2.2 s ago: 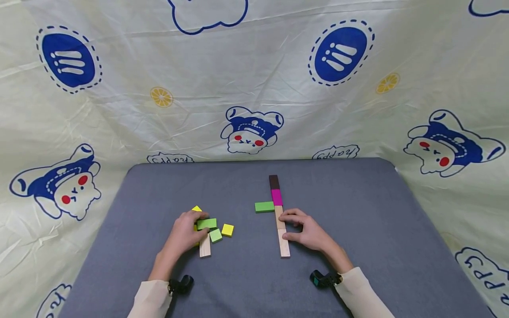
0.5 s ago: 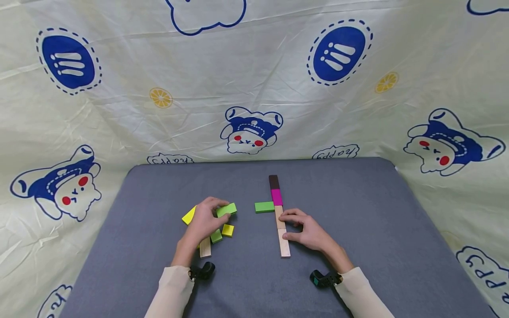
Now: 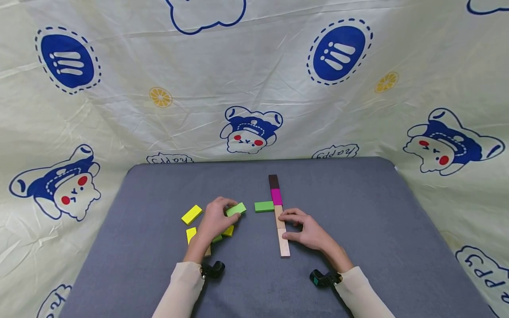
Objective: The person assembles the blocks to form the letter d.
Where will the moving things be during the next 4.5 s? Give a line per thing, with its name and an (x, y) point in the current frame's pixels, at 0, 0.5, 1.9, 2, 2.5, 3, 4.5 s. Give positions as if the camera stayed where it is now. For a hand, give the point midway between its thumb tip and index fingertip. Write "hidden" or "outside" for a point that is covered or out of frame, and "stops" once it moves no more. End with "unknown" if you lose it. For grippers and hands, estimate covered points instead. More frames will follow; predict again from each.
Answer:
left hand: (248, 209) (254, 210) (256, 209) (254, 209) (230, 202) (209, 206) (208, 211)

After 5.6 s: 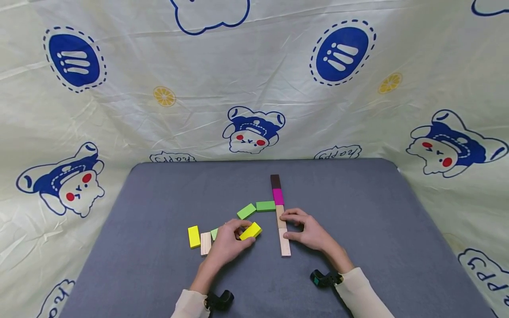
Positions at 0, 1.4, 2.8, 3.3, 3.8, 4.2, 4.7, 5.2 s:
yellow rectangular block: (251, 232) (232, 226) stops
yellow rectangular block: (194, 236) (194, 236) (194, 236) (194, 236) (194, 236) (194, 236) (194, 236) (179, 229)
left hand: (262, 230) (242, 223) (251, 214) (250, 214) (249, 214) (236, 219) (204, 228) (197, 236)

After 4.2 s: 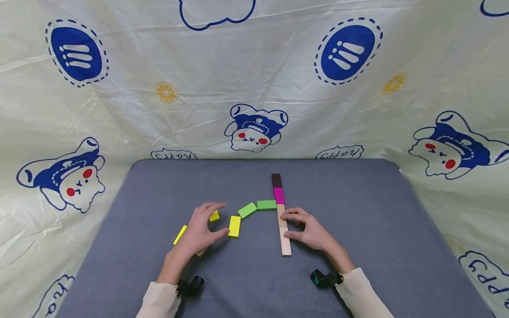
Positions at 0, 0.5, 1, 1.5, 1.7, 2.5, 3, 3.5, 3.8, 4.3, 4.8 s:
yellow rectangular block: (180, 235) (180, 235) (182, 236) (182, 237) (180, 236) (204, 240) (216, 246) (225, 251) (225, 251) (229, 252) (235, 250)
left hand: (237, 217) (204, 226) (197, 234) (196, 236) (193, 234) (218, 240) (230, 246) (237, 251) (236, 250) (235, 250) (242, 251)

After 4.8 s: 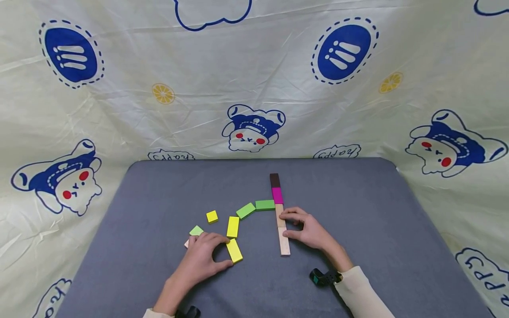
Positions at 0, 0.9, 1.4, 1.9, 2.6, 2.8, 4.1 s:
plain wooden block: (187, 244) (187, 244) (187, 244) (187, 244) (187, 244) (187, 244) (204, 258)
left hand: (240, 251) (244, 250) (245, 251) (245, 250) (232, 244) (220, 240) (219, 255)

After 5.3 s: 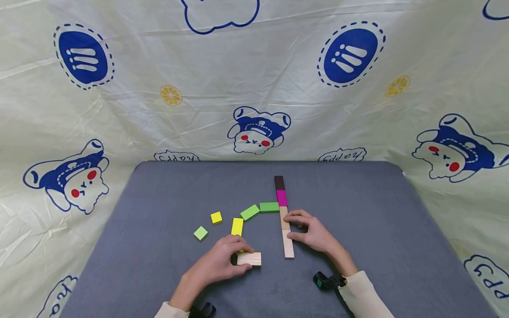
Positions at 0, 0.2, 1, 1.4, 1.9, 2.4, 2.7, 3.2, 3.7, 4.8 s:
plain wooden block: (249, 259) (257, 261) (261, 265) stops
left hand: (261, 259) (269, 262) (273, 266) (273, 265) (273, 265) (268, 248) (243, 233) (215, 227) (211, 230) (220, 232)

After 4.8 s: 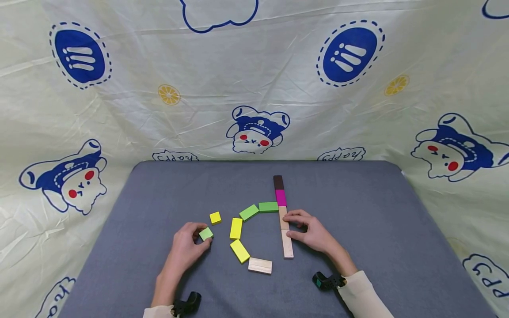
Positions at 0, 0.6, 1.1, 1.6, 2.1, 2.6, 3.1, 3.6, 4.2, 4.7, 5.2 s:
small green square block: (206, 234) (224, 234) (237, 239) (251, 246) (261, 252) (273, 263) (278, 265) stops
left hand: (219, 232) (237, 233) (250, 238) (264, 246) (274, 252) (286, 262) (290, 265) (292, 266) (292, 267) (292, 267) (277, 246)

